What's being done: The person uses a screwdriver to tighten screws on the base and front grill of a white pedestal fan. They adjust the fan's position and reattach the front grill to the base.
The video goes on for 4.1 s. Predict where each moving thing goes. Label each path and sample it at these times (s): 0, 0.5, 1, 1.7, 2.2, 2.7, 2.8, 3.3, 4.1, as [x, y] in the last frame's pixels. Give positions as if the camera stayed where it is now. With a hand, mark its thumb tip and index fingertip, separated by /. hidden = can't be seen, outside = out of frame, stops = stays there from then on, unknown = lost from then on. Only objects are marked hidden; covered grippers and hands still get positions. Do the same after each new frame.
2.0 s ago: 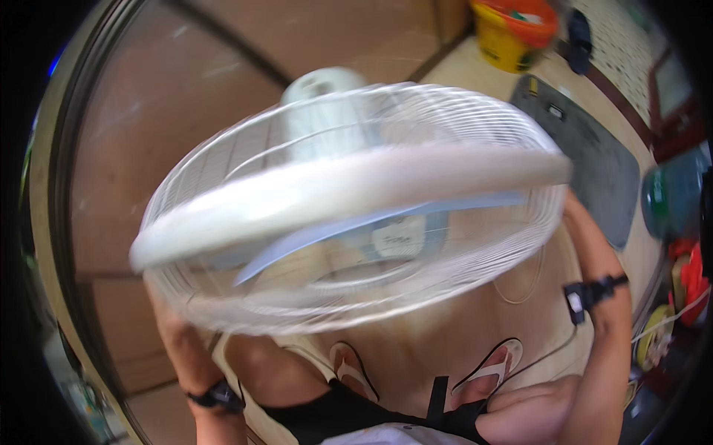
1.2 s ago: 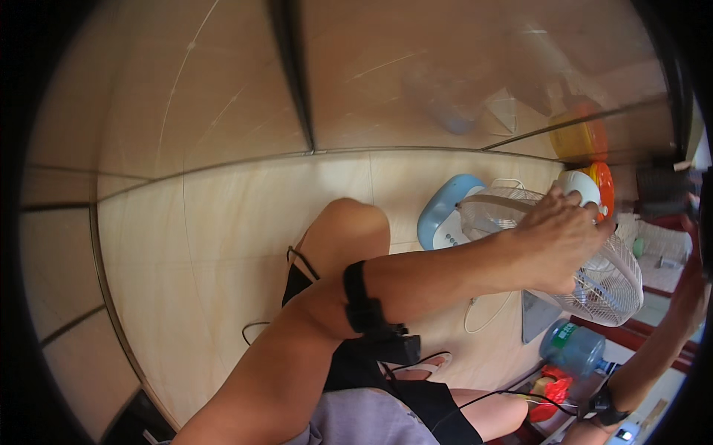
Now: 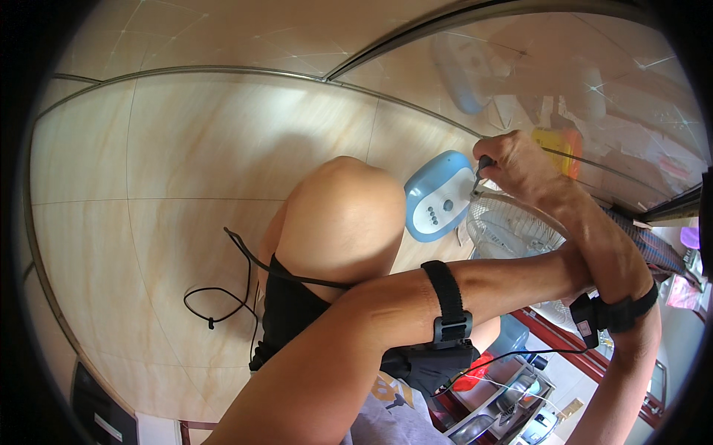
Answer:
gray-handled screwdriver: [482, 169] [486, 171] [488, 169] [490, 171] [488, 176] [487, 180] [486, 179] [486, 183] [484, 185]

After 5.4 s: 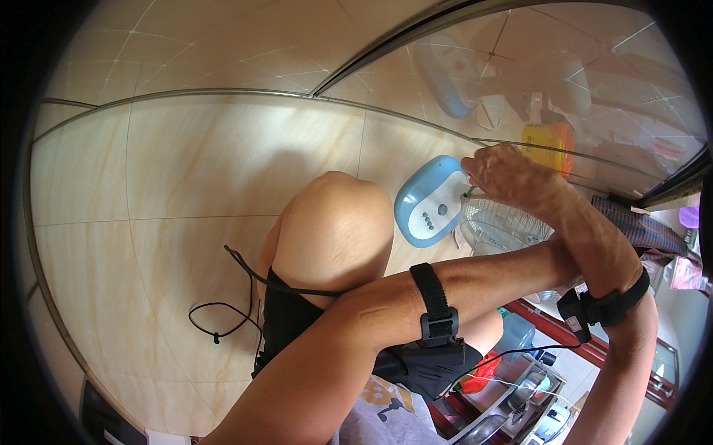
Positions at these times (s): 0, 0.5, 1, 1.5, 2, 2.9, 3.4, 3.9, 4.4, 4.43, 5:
white and blue electric fan: [502, 234] [502, 233] hidden hidden hidden [501, 233] [502, 233] [502, 233] [551, 263] [555, 264] [567, 282]
gray-handled screwdriver: [474, 186] [473, 185] [472, 185] [472, 183] [474, 183] [474, 185] [473, 185] [474, 185] [621, 220] [632, 233] [564, 338]
right hand: [473, 177]/[477, 166] [471, 176]/[475, 167] [469, 182]/[471, 165] [473, 177]/[475, 168] [470, 179]/[475, 169] [470, 179]/[483, 171] [470, 176]/[483, 172] [475, 175]/[485, 172] [640, 226]/[634, 225] [655, 241]/[645, 237] [563, 337]/[562, 330]

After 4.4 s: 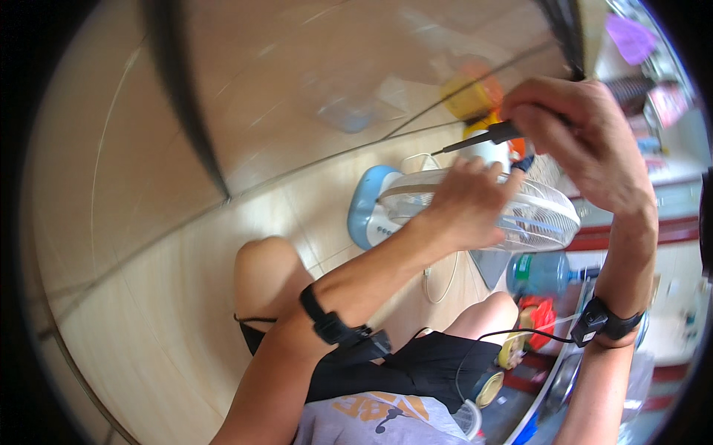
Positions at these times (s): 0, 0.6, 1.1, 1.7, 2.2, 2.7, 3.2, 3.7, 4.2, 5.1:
white and blue electric fan: [479, 208] [515, 213] [462, 180] [468, 203] [463, 199] [462, 195] [440, 174] [476, 185] [464, 180] [465, 183]
gray-handled screwdriver: [492, 133] [577, 254] [460, 251] [483, 236] [486, 235] [488, 237] [483, 238] [485, 239] [485, 238] [479, 236]
left hand: [494, 227]/[516, 177] [474, 218]/[502, 162] [456, 197]/[455, 104] [461, 143]/[450, 84] [467, 140]/[458, 110] [451, 201]/[432, 105] [369, 203]/[364, 168] [466, 180]/[456, 117] [392, 118]/[393, 112] [428, 192]/[418, 121]
right hand: [529, 116]/[521, 121] [575, 254]/[570, 248] [457, 243]/[453, 235] [488, 229]/[486, 213] [483, 229]/[484, 214] [483, 229]/[484, 214] [483, 230]/[483, 214] [482, 231]/[483, 215] [482, 231]/[484, 214] [476, 229]/[479, 213]

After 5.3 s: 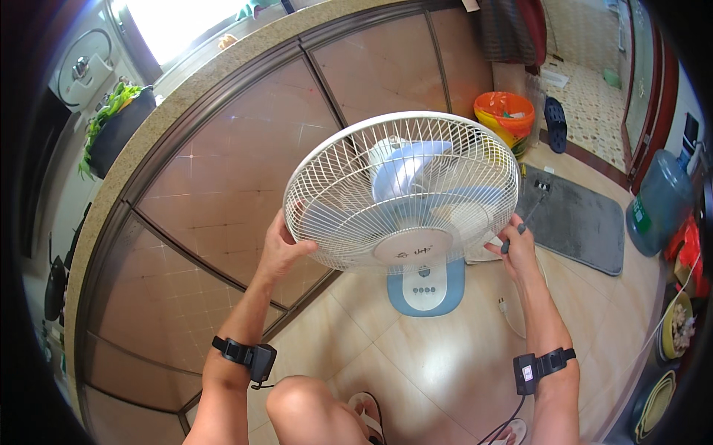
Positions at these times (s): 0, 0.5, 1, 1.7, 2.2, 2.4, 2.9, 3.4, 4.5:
gray-handled screwdriver: [517, 231] [518, 232] [521, 231] [521, 230] [523, 229] [523, 230] [527, 228] [527, 227] [501, 304]
left hand: [317, 246]/[304, 201] [322, 245]/[307, 200] [325, 244]/[311, 198] [321, 241]/[309, 199] [321, 238]/[308, 198] [319, 236]/[307, 196] [322, 237]/[311, 195] [322, 236]/[310, 194] [340, 274]/[335, 251]
right hand: [503, 229]/[497, 210] [504, 230]/[499, 209] [507, 229]/[501, 209] [506, 227]/[501, 208] [507, 228]/[502, 209] [508, 227]/[503, 208] [512, 229]/[508, 207] [513, 228]/[509, 208] [487, 305]/[487, 307]

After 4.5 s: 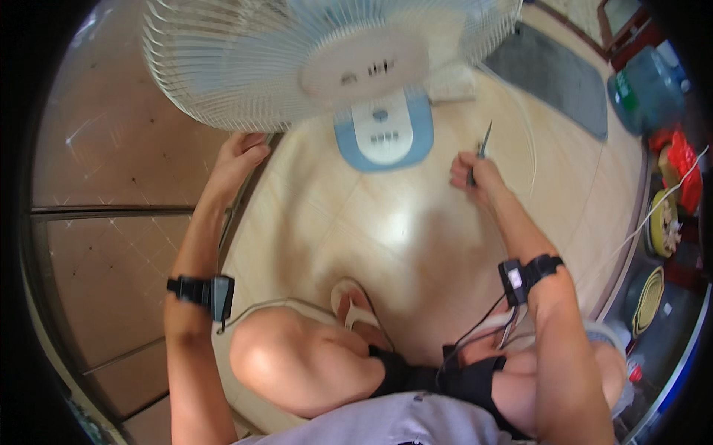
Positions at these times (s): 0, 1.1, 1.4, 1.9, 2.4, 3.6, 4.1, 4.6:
white and blue electric fan: [340, 56] [323, 77] [322, 64] stops
gray-handled screwdriver: [480, 154] [432, 118] [447, 195] [401, 241] [425, 246] [559, 152] hidden [271, 316]
white cloth: [449, 72] [455, 86] [465, 150] [423, 250] [401, 253] [302, 229] stops
left hand: [272, 149]/[261, 123] [378, 186]/[379, 175] [378, 194]/[385, 188] [342, 250]/[351, 248] [352, 280]/[364, 271] [269, 318]/[240, 284] [299, 327]/[305, 309] [267, 343]/[271, 344]
right hand: [463, 154]/[464, 157] [445, 123]/[442, 118] [446, 207]/[455, 204] [401, 263]/[395, 257] [421, 263]/[415, 255] [543, 134]/[537, 153] unknown

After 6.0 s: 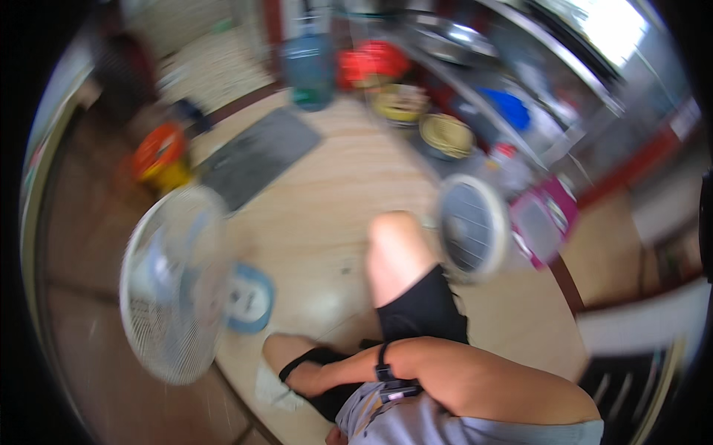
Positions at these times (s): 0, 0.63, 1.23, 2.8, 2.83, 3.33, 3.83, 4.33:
gray-handled screwdriver: hidden [303, 363] [303, 359] [317, 245] [318, 237] [363, 312] [345, 379] [287, 261]
thin-framed eyeglasses: hidden hidden [352, 415] [300, 316] [293, 315] [269, 417] hidden hidden
left hand: [344, 422]/[344, 422] [350, 389]/[351, 389] [347, 423]/[352, 420] [270, 350]/[270, 345] [267, 353]/[266, 348] outside unknown
right hand: [304, 388]/[303, 387] [310, 362]/[308, 356] [309, 360]/[309, 355] [303, 271]/[303, 271] [302, 265]/[301, 266] [364, 332]/[383, 315] [387, 380]/[325, 397] [277, 268]/[274, 271]

